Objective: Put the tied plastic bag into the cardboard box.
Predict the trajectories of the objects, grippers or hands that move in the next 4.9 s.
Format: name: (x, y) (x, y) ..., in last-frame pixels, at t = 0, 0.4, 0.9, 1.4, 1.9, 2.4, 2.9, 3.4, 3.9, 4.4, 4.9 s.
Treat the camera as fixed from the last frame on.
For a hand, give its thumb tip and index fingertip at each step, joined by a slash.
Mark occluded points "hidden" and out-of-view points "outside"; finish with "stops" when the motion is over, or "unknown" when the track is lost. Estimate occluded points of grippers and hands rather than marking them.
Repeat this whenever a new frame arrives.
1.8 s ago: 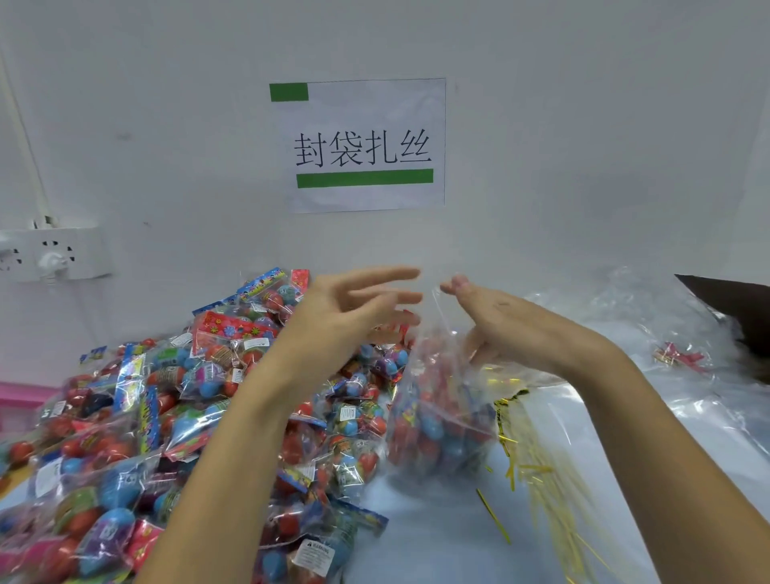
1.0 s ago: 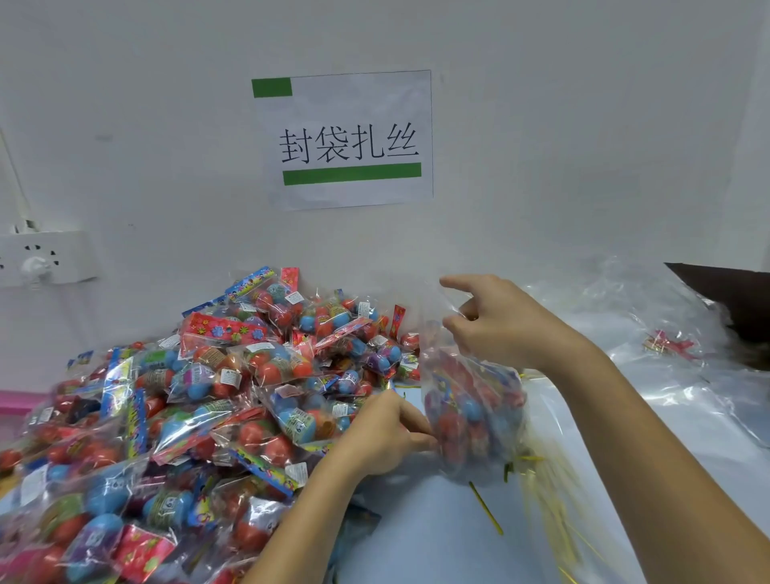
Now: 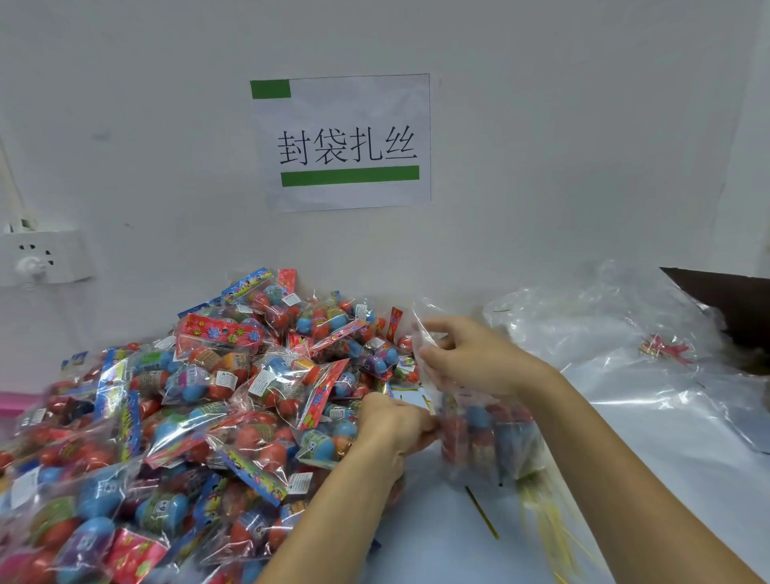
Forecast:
clear plastic bag of colorful toy eggs: (484, 424) (464, 410) (446, 409) (445, 412) (445, 415) (447, 414) (446, 402) (446, 403) (451, 401) (455, 405) (477, 415)
left hand: (437, 433)/(424, 419) (417, 387)/(408, 385) (434, 288)/(416, 320) (408, 314)/(417, 328) (414, 314)/(422, 325) (426, 315)/(434, 326) (390, 312)/(402, 323) (385, 307)/(395, 318) (380, 293)/(390, 280) (454, 393)/(422, 329) (499, 365)/(475, 301)
right hand: (427, 349)/(415, 346) (453, 340)/(431, 330) (416, 324)/(411, 351) (466, 349)/(483, 360) (458, 352)/(454, 376) (484, 361)/(489, 372) (474, 293)/(454, 288) (502, 306)/(491, 319) (514, 278)/(500, 276) (518, 281)/(498, 263) (462, 293)/(441, 278)

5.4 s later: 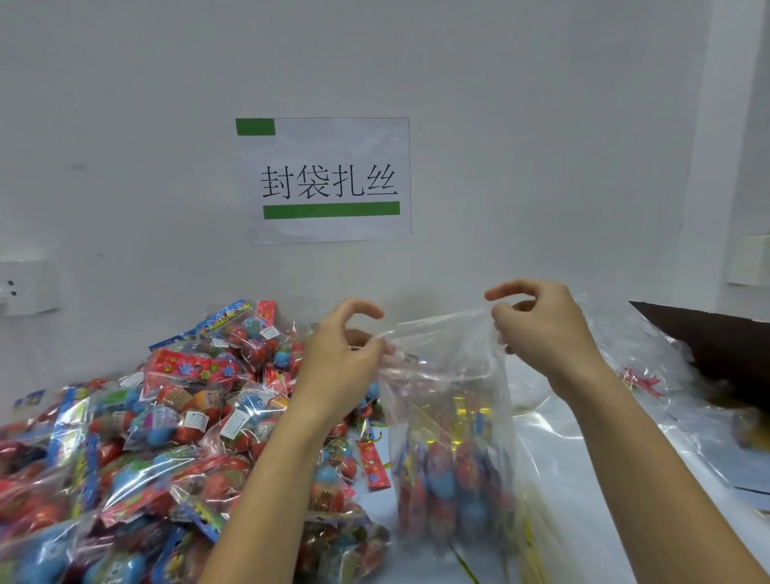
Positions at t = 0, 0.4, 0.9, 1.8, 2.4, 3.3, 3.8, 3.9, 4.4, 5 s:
clear plastic bag of colorful toy eggs: (451, 452) (447, 452) (442, 449) (434, 443) (441, 452) (422, 466) (407, 481) (404, 482) (403, 476) (391, 466)
left hand: (380, 340)/(388, 316) (355, 347)/(394, 341) (381, 339)/(381, 357) (380, 349)/(350, 307) (456, 450)/(441, 383) (427, 363)/(434, 358) (425, 348)/(427, 322) (423, 346)/(431, 327) (407, 344)/(421, 332) (400, 339)/(409, 337)
right hand: (503, 313)/(483, 296) (517, 316)/(490, 303) (493, 314)/(474, 347) (463, 314)/(460, 328) (468, 471)/(434, 381) (383, 439)/(371, 398) (374, 460)/(371, 450) (369, 454)/(361, 439) (386, 423)/(373, 427) (384, 419)/(378, 430)

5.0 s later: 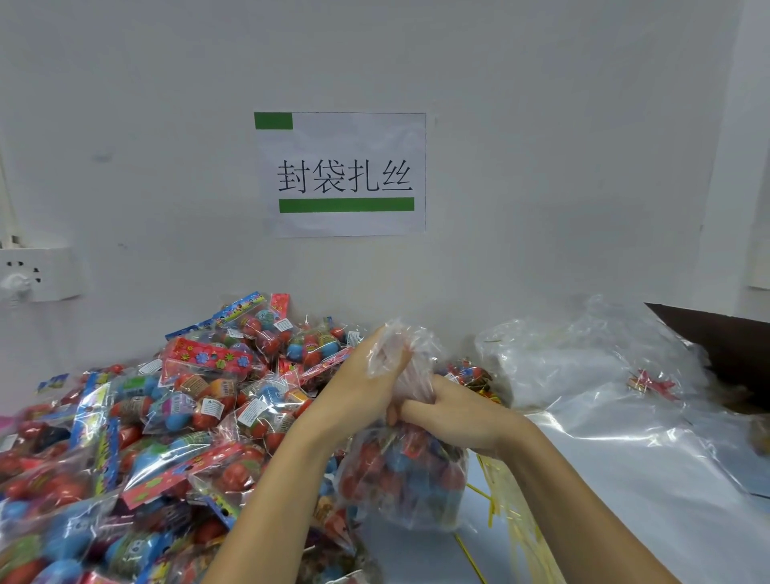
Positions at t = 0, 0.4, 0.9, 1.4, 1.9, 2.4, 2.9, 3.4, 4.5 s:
clear plastic bag of colorful toy eggs: (403, 458) (395, 453) (414, 437) (425, 377) (418, 395) (427, 410) (436, 400) (415, 434) (394, 361)
left hand: (414, 333)/(422, 332) (403, 326)/(404, 314) (451, 418)/(418, 370) (425, 342)/(406, 325) (412, 361)/(442, 391) (421, 350)/(410, 326) (416, 417)/(429, 361) (388, 375)/(429, 365) (373, 329)/(409, 354)
right hand: (397, 412)/(390, 422) (389, 399)/(390, 422) (410, 366)/(394, 388) (452, 317)/(433, 334) (442, 308)/(429, 338) (447, 327)/(435, 343) (435, 320)/(427, 351) (431, 346)/(429, 375) (439, 318)/(451, 331)

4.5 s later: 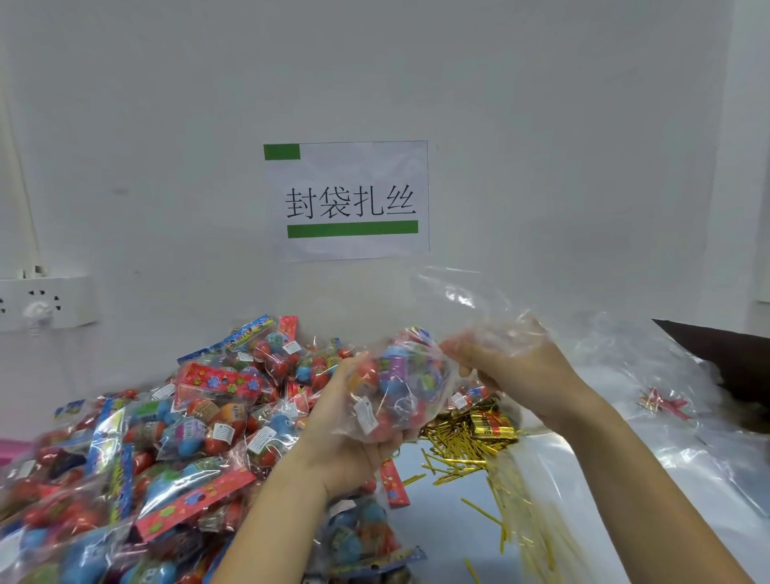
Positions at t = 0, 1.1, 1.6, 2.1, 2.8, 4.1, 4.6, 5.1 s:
clear plastic bag of colorful toy eggs: (401, 385) (410, 381) (422, 406) (435, 434) (399, 486) (399, 481) (434, 417) (452, 374)
left hand: (379, 354)/(416, 378) (389, 356)/(422, 363) unknown

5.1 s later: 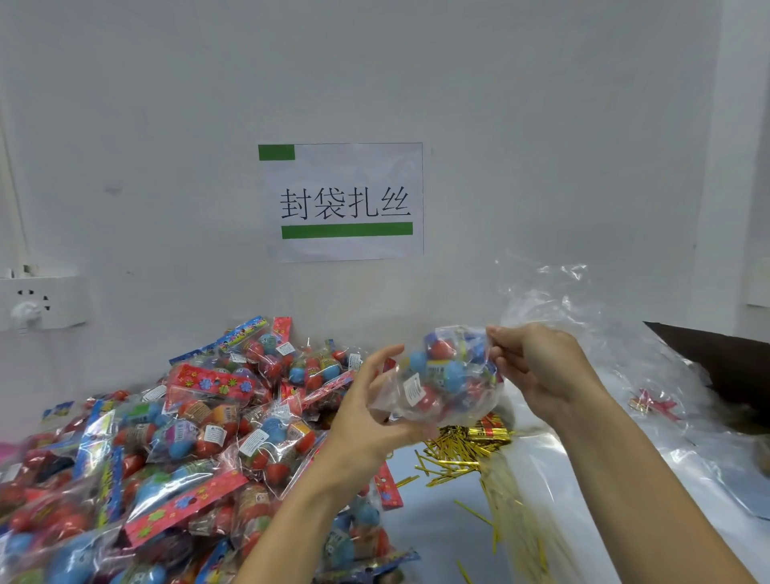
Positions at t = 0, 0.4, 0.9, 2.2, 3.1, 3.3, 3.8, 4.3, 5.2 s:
clear plastic bag of colorful toy eggs: (445, 376) (423, 379) (457, 392) (488, 426) (474, 433) (465, 435) (436, 442) (433, 447) (429, 460)
gold twist tie: (463, 572) (463, 572) (463, 572) (478, 571) (401, 420) (389, 391) (421, 385) (423, 389) (428, 395)
left hand: (446, 436)/(411, 347) (371, 344)/(405, 351) (409, 378)/(433, 421) (470, 551)/(439, 524) (392, 409)/(386, 426) (378, 376)/(380, 394) (418, 371)/(421, 384) (411, 379)/(428, 397) (420, 396)/(438, 388)
right hand: (486, 336)/(488, 337) (453, 328)/(466, 347) (468, 327)/(478, 346) (481, 374)/(502, 385) (468, 383)/(483, 393) (449, 388)/(463, 394) (421, 381)/(438, 398) (420, 390)/(433, 403) (424, 393)/(430, 403)

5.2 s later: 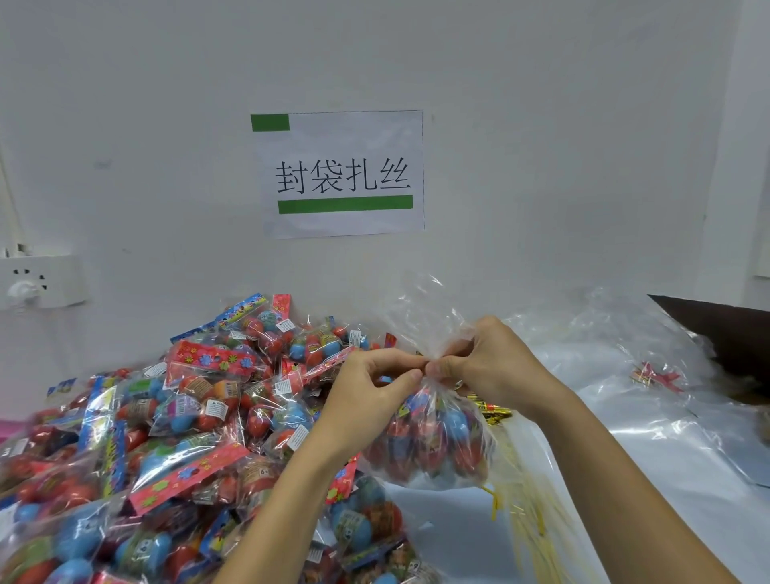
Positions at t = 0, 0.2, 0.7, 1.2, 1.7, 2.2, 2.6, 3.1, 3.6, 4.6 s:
clear plastic bag of colorful toy eggs: (430, 431) (430, 428) (429, 420) (437, 421) (439, 421) (434, 425) (437, 429) (433, 408) (416, 398) (423, 406)
gold twist tie: (427, 365) (427, 360) (422, 356) (419, 358) (425, 358) (425, 363) (431, 365) (419, 341) (401, 333) (411, 339)
left hand: (420, 368)/(438, 359) (422, 363)/(440, 354) (421, 360)/(439, 351) (417, 356)/(434, 352) (426, 361)/(428, 350) (424, 367)/(426, 355) (424, 365)/(432, 360) (410, 339)/(419, 361) (394, 335)/(405, 338) (403, 340)/(416, 346)
right hand: (424, 365)/(430, 375) (426, 364)/(432, 372) (427, 354)/(429, 356) (421, 352)/(426, 354) (414, 351)/(422, 352) (413, 356)/(420, 357) (414, 356)/(424, 361) (418, 319)/(417, 329) (406, 334)/(408, 344) (412, 316)/(404, 337)

